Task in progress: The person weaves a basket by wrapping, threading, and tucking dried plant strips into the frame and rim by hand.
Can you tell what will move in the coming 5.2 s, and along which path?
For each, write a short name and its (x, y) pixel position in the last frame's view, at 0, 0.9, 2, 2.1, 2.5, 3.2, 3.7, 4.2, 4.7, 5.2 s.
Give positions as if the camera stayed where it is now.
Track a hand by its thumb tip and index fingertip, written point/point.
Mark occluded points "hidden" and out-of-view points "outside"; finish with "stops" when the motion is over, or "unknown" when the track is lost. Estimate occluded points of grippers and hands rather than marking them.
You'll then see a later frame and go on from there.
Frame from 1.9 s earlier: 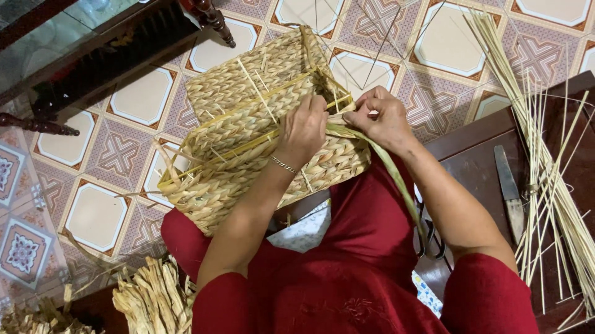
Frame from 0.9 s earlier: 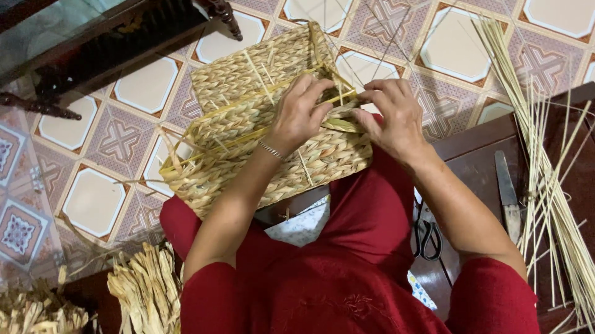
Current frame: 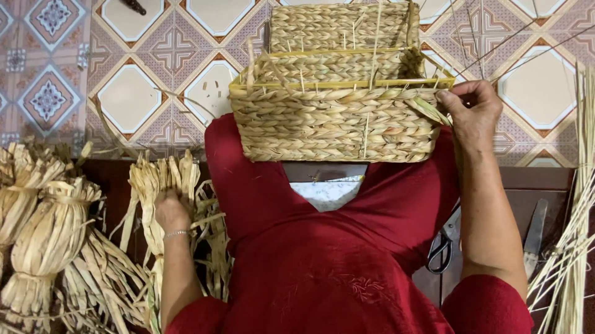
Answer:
woven rectangular basket with yellow rim: (337, 107) (329, 107) (346, 103) (346, 103) (343, 105) (339, 105) (351, 107) (347, 110) (340, 113) (332, 108)
greenish dried plant strip: (428, 110) hidden (424, 111) (423, 110) (418, 115) (542, 194) (549, 145) (523, 136) (438, 109) (493, 122)
long tan dried plant strip: (173, 199) (385, 100) (473, 111) (487, 112) (526, 100) (489, 113) (446, 102) (443, 114) (451, 133) (467, 134)
left hand: (183, 197)/(180, 196) (351, 121)/(356, 115) (409, 108)/(412, 102) (410, 107)/(410, 104) (411, 104)/(411, 104) (416, 78)/(423, 79) (424, 117)/(423, 106) (425, 111)/(426, 111) (417, 90)/(416, 88) (420, 90)/(419, 91)
right hand: (443, 91)/(453, 92) (431, 103)/(436, 98) (433, 98)/(446, 97) (432, 99)/(444, 97) (416, 98)/(435, 99) (453, 114)/(458, 112) (466, 83)/(470, 81) (441, 105)/(459, 104) (446, 111)/(444, 120) (469, 149)/(485, 137)

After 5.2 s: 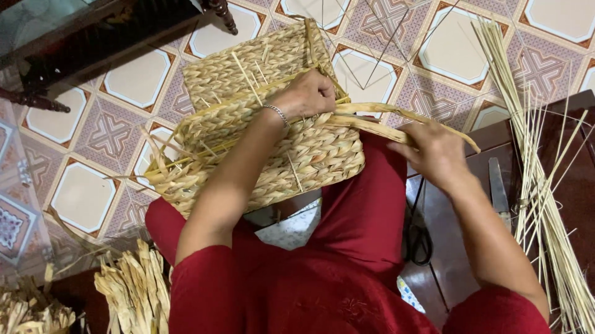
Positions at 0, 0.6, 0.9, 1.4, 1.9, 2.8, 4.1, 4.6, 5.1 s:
woven rectangular basket with yellow rim: (258, 151) (262, 149) (262, 150) (260, 156) (260, 159) (261, 160) (260, 169) (259, 169) (259, 154)
greenish dried plant strip: (404, 111) (402, 114) (407, 136) (414, 140) (402, 153) (401, 155) (414, 159) stops
long tan dried plant strip: (386, 132) (394, 166) (342, 116) (336, 145) (336, 143) (310, 116) (337, 125) (334, 119) (337, 107)
left hand: (329, 106)/(328, 107) (332, 123)/(331, 117) (334, 129)/(332, 124) (326, 118)/(333, 115) (316, 117)/(309, 121) (280, 77)/(272, 74) (330, 118)/(337, 110) (329, 115)/(329, 101) (335, 114)/(335, 103)
right hand: (392, 146)/(402, 129) (406, 127)/(413, 119) (343, 136)/(345, 124) (346, 140)/(345, 123) (351, 138)/(350, 129) (348, 132)/(349, 128) (347, 123)/(343, 118) (345, 125)/(343, 111) (358, 110)/(357, 110)

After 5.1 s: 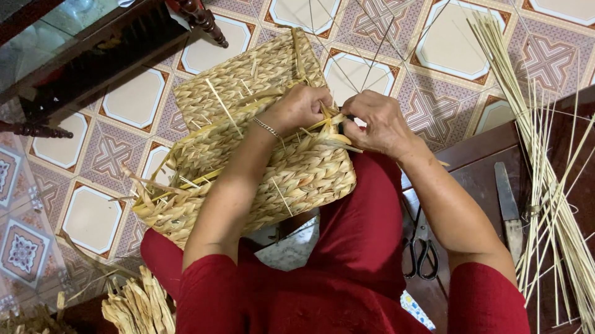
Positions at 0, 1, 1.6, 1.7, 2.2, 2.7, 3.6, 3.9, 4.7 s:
woven rectangular basket with yellow rim: (249, 169) (254, 160) (253, 163) (253, 162) (253, 163) (255, 165) (259, 158) (280, 167) (246, 233)
greenish dried plant strip: (349, 144) (349, 144) (396, 142) (399, 145) (383, 144) (441, 139) (354, 102) (292, 120) (250, 230)
long tan dried plant strip: (327, 113) (360, 117) (404, 127) (424, 125) (415, 136) (441, 142) (360, 127) (305, 211) outside
left hand: (326, 119)/(326, 107) (328, 137)/(327, 116) (333, 135)/(320, 134) (332, 134)/(322, 134) (333, 131)/(326, 132) (337, 127)/(330, 133) (305, 110)/(295, 121) (199, 151)/(195, 157) (175, 229)/(180, 222)
right hand: (348, 116)/(348, 116) (363, 126)/(367, 118) (434, 121)/(438, 130) (445, 120)/(451, 126) (383, 123)/(385, 118) (365, 130)/(361, 124) (370, 105)/(376, 113) (362, 98)/(375, 100) (308, 214)/(319, 208)

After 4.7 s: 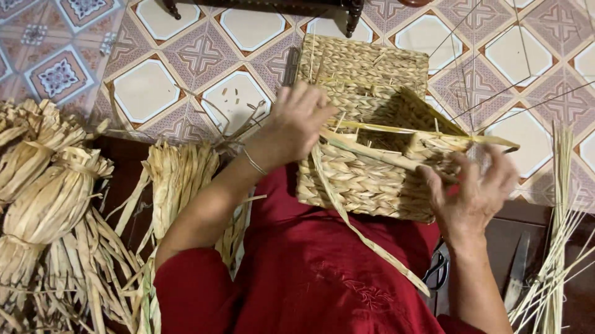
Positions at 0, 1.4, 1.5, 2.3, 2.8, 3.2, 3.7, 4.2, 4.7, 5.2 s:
woven rectangular basket with yellow rim: (377, 153) (387, 148) (388, 149) (386, 147) (381, 143) (386, 146) (388, 139) (389, 142) (384, 135) (383, 137)
greenish dried plant strip: (377, 154) (387, 131) (387, 132) (387, 151) (413, 162) (413, 162) (430, 170) (429, 170) (375, 142) (404, 177)
long tan dried plant strip: (358, 234) (370, 227) (370, 227) (370, 227) (442, 132) (401, 119) (351, 110) (352, 122) (353, 117) (339, 101)
left hand: (317, 117)/(330, 114) (362, 133)/(353, 128) (358, 136)/(352, 134) (345, 120)/(339, 121) (349, 121)/(354, 113) (354, 126)/(368, 107) (340, 117)/(358, 110) (345, 133)/(355, 126) (333, 82)/(328, 87) (350, 50)/(332, 53)
right hand: (422, 170)/(443, 168) (386, 128)/(399, 128) (385, 127)/(400, 127) (375, 152)/(379, 150) (454, 136)/(437, 123) (405, 132)/(409, 112) (359, 150)/(360, 122) (348, 142)/(355, 126) (371, 157)/(372, 131) (345, 157)/(348, 135)

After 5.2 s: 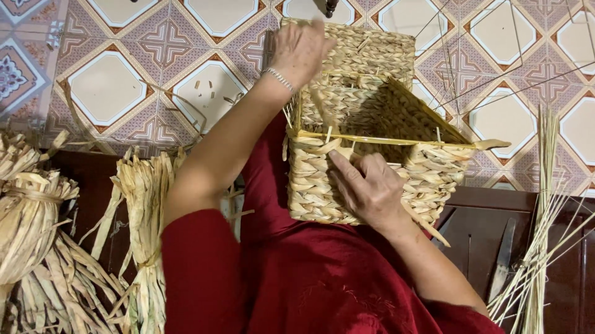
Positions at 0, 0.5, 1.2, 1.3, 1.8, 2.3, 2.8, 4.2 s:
woven rectangular basket with yellow rim: (372, 152) (375, 153) (374, 154) (376, 155) (379, 155) (383, 154) (384, 155) (398, 170)
greenish dried plant strip: (395, 197) (398, 202) (368, 170) (368, 170) (398, 187) (408, 200) (419, 177) (391, 138)
long tan dried plant strip: (321, 102) (370, 117) (402, 129) (390, 155) (421, 171) (354, 255) (253, 140) (329, 277)
left hand: (331, 45)/(311, 49) (354, 127)/(351, 124) (393, 109)/(398, 111) (373, 119)/(387, 102) (344, 147)/(323, 144) (368, 186)/(363, 157) (311, 129)/(323, 131) (360, 125)/(381, 119)
right hand: (331, 172)/(335, 152) (330, 177)/(331, 158) (385, 150)/(392, 143) (385, 153)/(396, 152) (414, 168)/(428, 173) (385, 283)/(367, 260) (384, 152)/(393, 149) (351, 191)/(369, 167)

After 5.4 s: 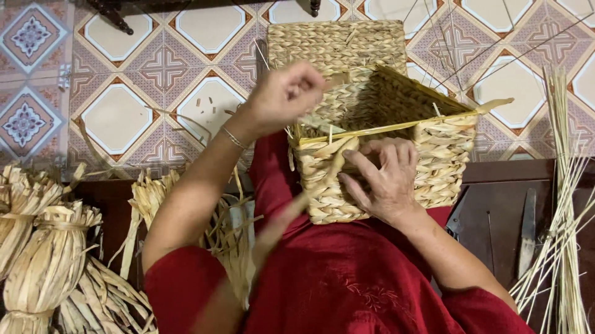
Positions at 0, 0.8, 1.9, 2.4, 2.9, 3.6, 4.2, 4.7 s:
greenish dried plant strip: (318, 111) (317, 133) (324, 137) (340, 140) (430, 45) (274, 171) (281, 137) (226, 157)
long tan dried plant strip: (274, 227) (274, 227) (274, 227) (274, 227) (274, 227) (280, 266) (283, 242) (299, 240)
left hand: (322, 91)/(324, 91) (308, 133)/(305, 145) (325, 138)/(317, 138) (335, 137)/(337, 134) (416, 42)/(436, 50) (243, 164)/(257, 161) (332, 151)/(329, 143) (294, 152)/(285, 137)
right hand: (342, 176)/(348, 154) (340, 174)/(336, 142) (344, 174)/(341, 144) (344, 175)/(339, 142) (345, 172)/(338, 145) (334, 149)/(334, 143) (330, 124)/(332, 120) (320, 136)/(326, 132)

